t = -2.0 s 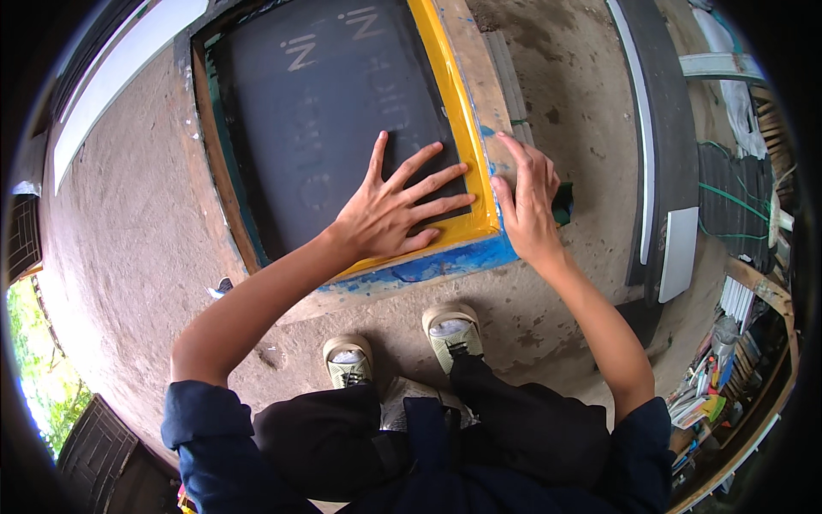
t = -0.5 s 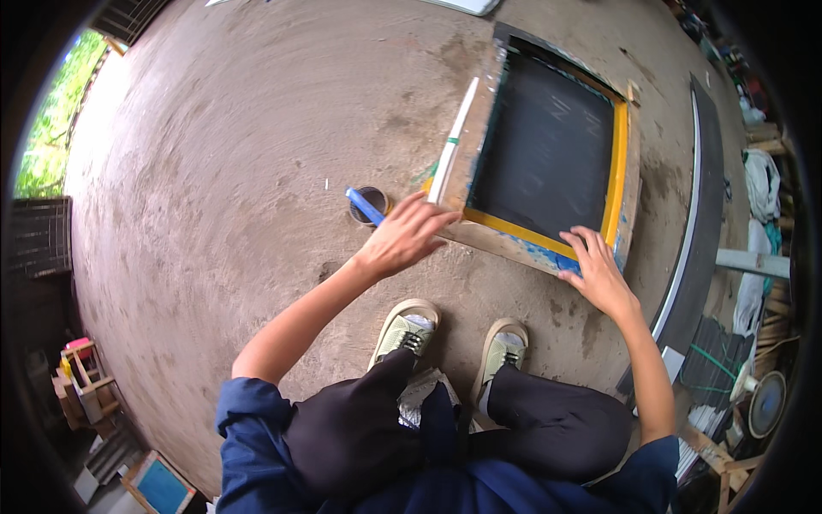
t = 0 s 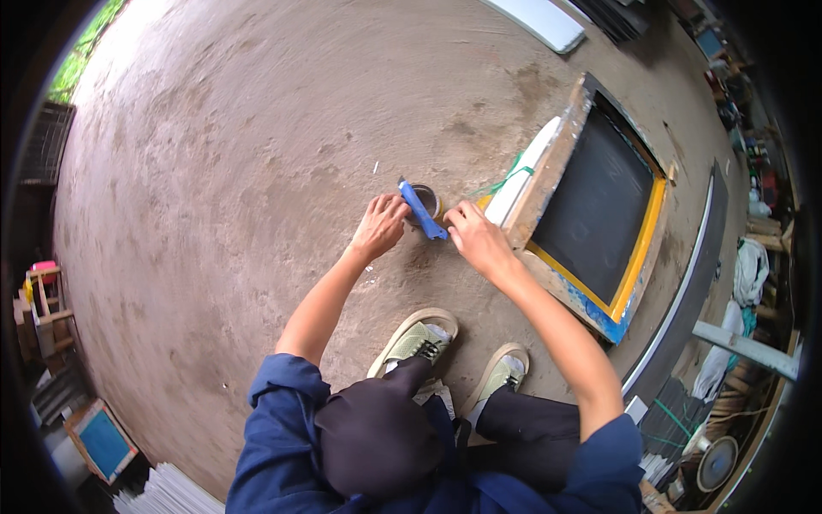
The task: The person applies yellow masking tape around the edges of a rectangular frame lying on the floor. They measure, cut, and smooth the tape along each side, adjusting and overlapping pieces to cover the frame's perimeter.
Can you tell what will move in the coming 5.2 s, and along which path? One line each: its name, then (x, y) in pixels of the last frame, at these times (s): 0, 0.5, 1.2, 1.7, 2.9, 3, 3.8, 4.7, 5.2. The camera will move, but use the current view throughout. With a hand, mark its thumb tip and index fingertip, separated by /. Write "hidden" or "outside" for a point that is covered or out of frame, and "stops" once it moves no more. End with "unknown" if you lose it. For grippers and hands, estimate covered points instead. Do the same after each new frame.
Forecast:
roll of yellow tape: (420, 203) (408, 205) (498, 191) (668, 341) (597, 295) (594, 291) (472, 207) (444, 205) (449, 202)
blue utility knife: (421, 209) (426, 184) (536, 207) hidden (580, 240) stops
left hand: (397, 225)/(407, 210) (412, 228)/(413, 219) (465, 136)/(469, 161) (700, 288)/(686, 297) (613, 307)/(592, 283) (610, 304)/(587, 280) (504, 207)/(469, 190) (471, 207)/(438, 193) (480, 210)/(451, 195)
right hand: (451, 232)/(452, 218) (438, 215)/(446, 194) (546, 195)/(576, 171) (695, 395)/(681, 367) (654, 327)/(653, 332) (651, 328)/(651, 332) (628, 317)/(628, 316) (599, 312)/(598, 314) (602, 320)/(619, 328)

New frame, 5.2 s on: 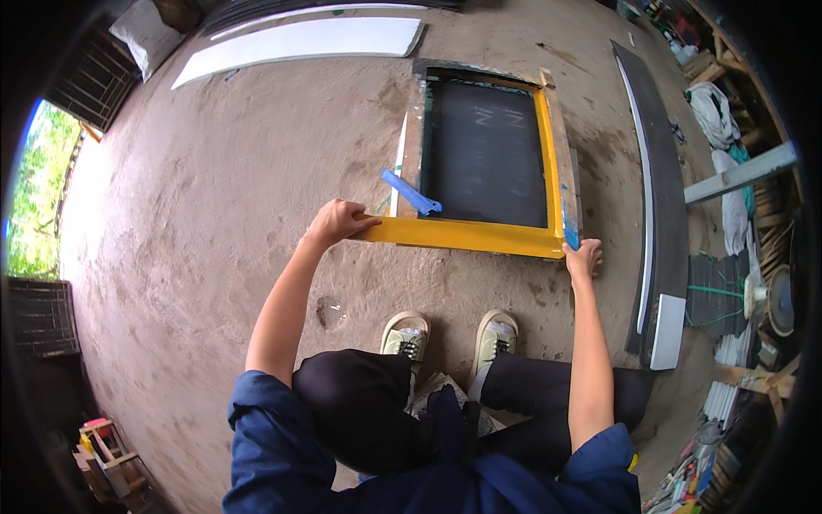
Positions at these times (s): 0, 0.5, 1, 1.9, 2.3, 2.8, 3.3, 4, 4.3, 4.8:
roll of yellow tape: (349, 227) (359, 232) (360, 233) (360, 233) (362, 231) (359, 234) (337, 235) (332, 247) (337, 249) hidden
blue utility knife: (410, 191) (388, 181) (425, 229) (416, 240) (417, 250) (446, 222) (444, 216) (357, 240) (350, 250) (360, 260)
left hand: (378, 220)/(355, 221) (383, 224)/(364, 228) (383, 225)/(364, 227) (384, 226)/(364, 227) (384, 225)/(365, 226) (383, 223)/(364, 228) (356, 211)/(348, 221) (347, 262)/(340, 252) (343, 244)/(336, 233) (422, 227)/(420, 220)
right hand: (564, 246)/(587, 242) (412, 197)/(418, 174) (432, 240)/(440, 250) (418, 257)/(431, 256) (418, 266)/(431, 265) (439, 241)/(460, 236) (437, 244)/(460, 224) (356, 259)/(368, 244) (365, 265)/(367, 256) (572, 240)/(568, 233)

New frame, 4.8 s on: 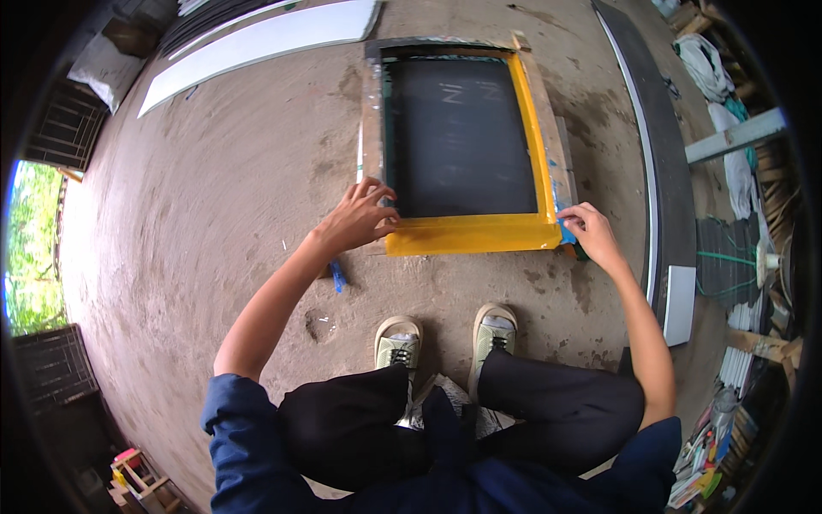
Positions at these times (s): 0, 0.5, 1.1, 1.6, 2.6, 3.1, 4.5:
strip of yellow tape: (473, 235) (471, 240) (492, 212) (511, 191) (467, 218) (470, 231) (472, 234)
left hand: (396, 230)/(393, 221) (388, 246)/(383, 234) (375, 219)/(368, 209) (349, 206)/(336, 188) (383, 215)/(382, 211) (384, 215)/(385, 211) (396, 215)/(395, 218)
right hand: (567, 223)/(562, 215) (549, 232)/(550, 222) (578, 205)/(579, 200) (639, 179)/(639, 176) (560, 203)/(560, 202) (557, 226)/(558, 222) (562, 227)/(561, 224)

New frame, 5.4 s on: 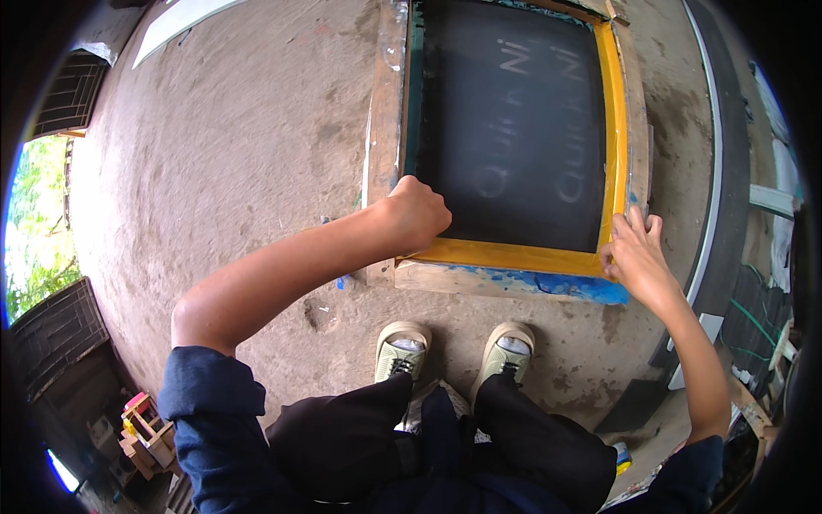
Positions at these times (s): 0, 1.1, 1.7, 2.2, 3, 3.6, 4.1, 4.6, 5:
strip of yellow tape: (503, 256) (518, 262) (522, 255) (511, 258) (510, 265) (511, 265) (513, 261) (506, 258) (506, 260)
left hand: (418, 233)/(408, 231) (402, 279)/(457, 234) (400, 276)/(452, 232) (397, 259)/(406, 230) (381, 268)/(413, 254) (387, 280)/(413, 261) (400, 291)/(410, 258) (393, 290)/(407, 260) (408, 261)/(415, 231)
right hand: (613, 275)/(612, 266) (604, 297)/(593, 234) (605, 293)/(620, 235) (610, 272)/(615, 261) (611, 280)/(609, 276) (616, 301)/(613, 284) (435, 282)/(432, 251) (584, 283)/(597, 258) (597, 265)/(605, 250)

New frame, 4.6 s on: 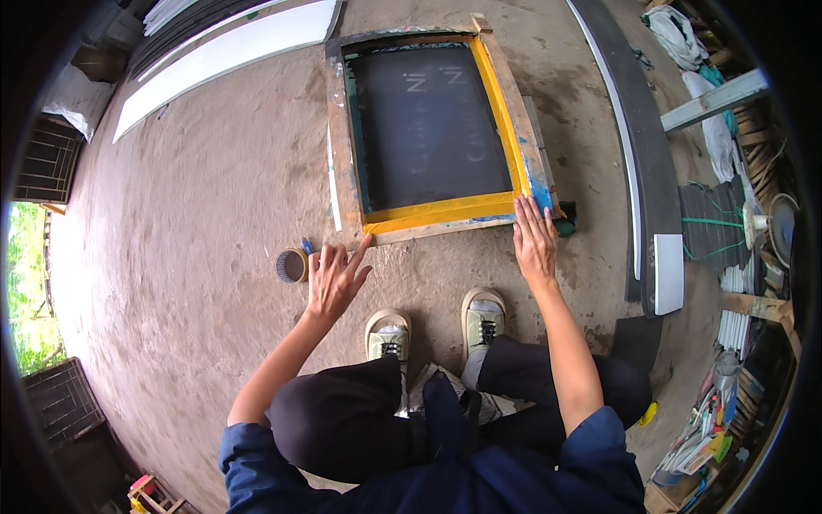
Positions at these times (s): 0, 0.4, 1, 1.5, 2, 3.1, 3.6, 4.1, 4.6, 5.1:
left hand: (366, 270)/(370, 233) (372, 240)/(372, 214) (368, 221)/(366, 208) (486, 220)/(495, 201) (520, 218)/(506, 217) (494, 225)/(500, 197) (401, 257)/(387, 210) (382, 234)/(341, 205) unknown
right hand: (517, 225)/(517, 198) (522, 208)/(524, 195) (527, 206)/(527, 194) (541, 199)/(555, 185) (535, 199)/(536, 185) (540, 197)/(545, 181) (451, 236)/(474, 204) (434, 212)/(441, 214) (374, 241)/(378, 234) (390, 229)/(395, 225)

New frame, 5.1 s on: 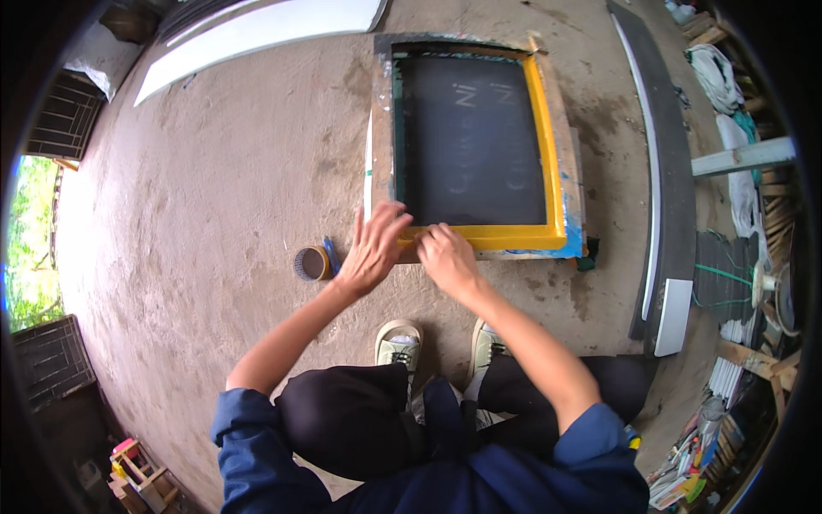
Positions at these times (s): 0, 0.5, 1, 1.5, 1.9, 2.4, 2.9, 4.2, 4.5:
wooden screen-printing frame with dark mesh: (471, 143) (471, 143) (471, 143) (471, 143) (471, 143) (473, 139) (498, 125) (470, 140) (463, 163)
left hand: (398, 247)/(402, 217) (410, 258)/(434, 216) (487, 248)/(516, 242) (524, 244)/(550, 233) (502, 217)/(517, 182) (401, 193)/(360, 169) (438, 180)/(432, 186) (335, 196)/(310, 173) (351, 215)/(325, 193)
right hand: (419, 244)/(424, 240) (541, 256)/(544, 222) (563, 225)/(572, 201) (560, 224)/(571, 198) (554, 222)/(568, 195) (490, 241)/(474, 222) (569, 214)/(536, 192) (589, 204)/(592, 185) (574, 208)/(586, 184)

